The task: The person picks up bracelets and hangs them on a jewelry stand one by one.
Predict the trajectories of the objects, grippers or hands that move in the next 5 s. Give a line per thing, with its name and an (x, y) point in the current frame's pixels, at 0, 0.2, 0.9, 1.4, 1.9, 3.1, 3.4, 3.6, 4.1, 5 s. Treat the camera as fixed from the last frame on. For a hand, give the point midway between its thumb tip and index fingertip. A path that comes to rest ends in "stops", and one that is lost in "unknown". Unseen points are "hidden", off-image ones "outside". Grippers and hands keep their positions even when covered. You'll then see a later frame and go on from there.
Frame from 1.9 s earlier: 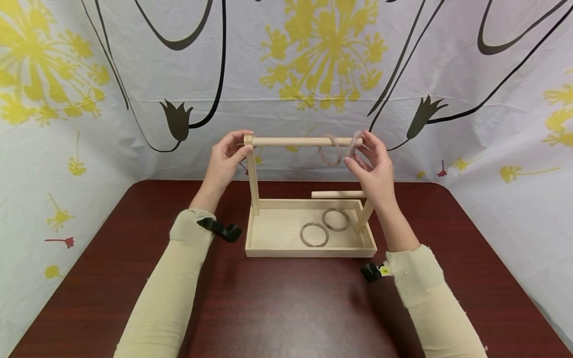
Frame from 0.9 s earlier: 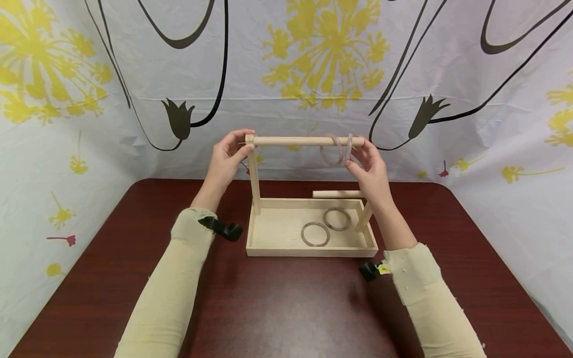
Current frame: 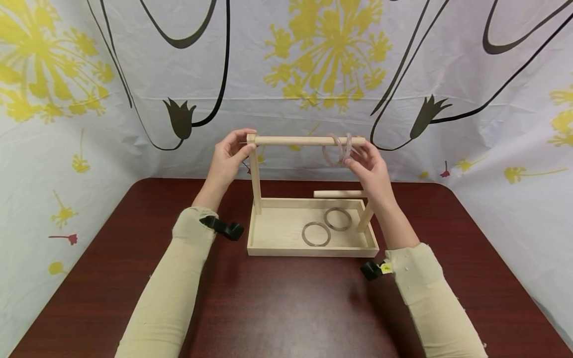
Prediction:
right hand: (357, 148) (358, 148) (368, 149) (375, 150) (378, 155) (379, 176) (378, 181) (377, 183) (375, 189) (372, 197)

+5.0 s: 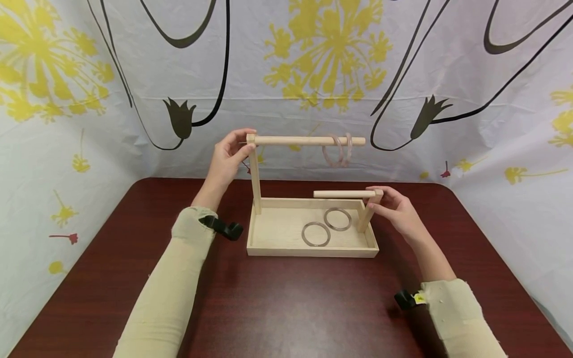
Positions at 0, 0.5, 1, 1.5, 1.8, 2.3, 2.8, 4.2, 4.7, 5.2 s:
left hand: (260, 138) (260, 138) (260, 138) (260, 138) (260, 138) (260, 138) (260, 138) (249, 146) (253, 160) (265, 171)

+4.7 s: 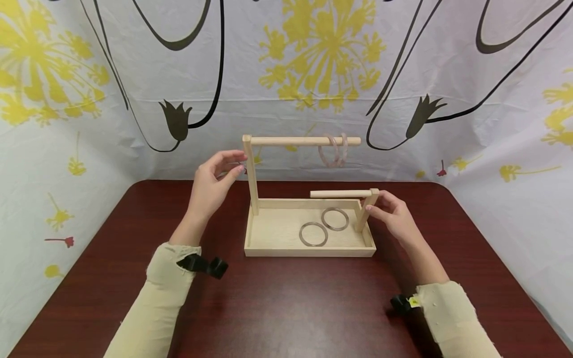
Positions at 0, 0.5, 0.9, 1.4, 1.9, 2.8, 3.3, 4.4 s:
left hand: (249, 161) (261, 172) (268, 179) (276, 186) (282, 193) (295, 203) (301, 210) (313, 222)

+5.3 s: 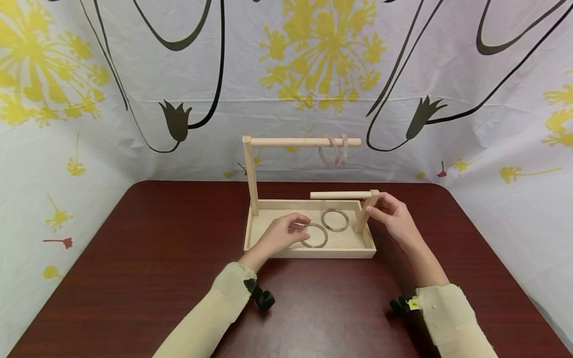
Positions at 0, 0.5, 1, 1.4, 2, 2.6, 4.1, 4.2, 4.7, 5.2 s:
gray-brown bangle: (313, 236) (313, 236) (313, 236) (314, 235) (312, 235) (305, 223) (297, 197) (299, 197) (313, 195) (322, 197)
left hand: (315, 229) (317, 231) (319, 234) (319, 235) (318, 234) (311, 223) (301, 195) (303, 194) (316, 193) (325, 194)

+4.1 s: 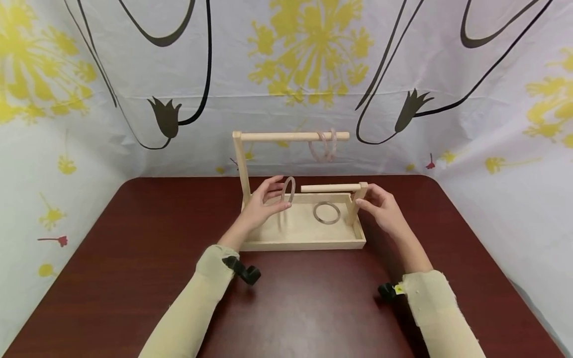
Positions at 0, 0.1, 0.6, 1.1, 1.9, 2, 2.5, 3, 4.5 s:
gray-brown bangle: (288, 192) (290, 192) (304, 190) (313, 191) (319, 193) (321, 194) stops
left hand: (292, 189) (294, 188) (307, 187) (315, 188) (322, 194) (323, 195) (326, 197) (323, 200) (327, 214)

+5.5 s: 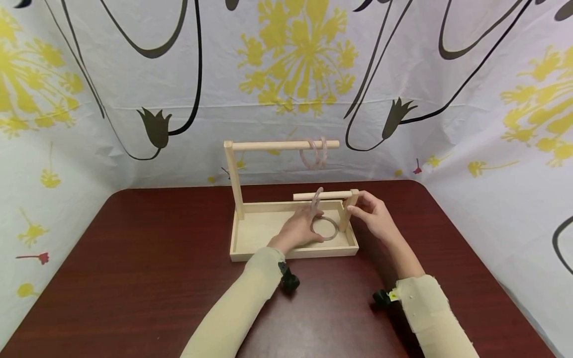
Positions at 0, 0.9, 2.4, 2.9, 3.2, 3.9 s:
gray-brown bangle: (324, 229) (305, 227) (279, 198) (289, 195) (298, 197) (303, 202)
left hand: (329, 225) (311, 225) (279, 199) (287, 197) (294, 200) (302, 204)

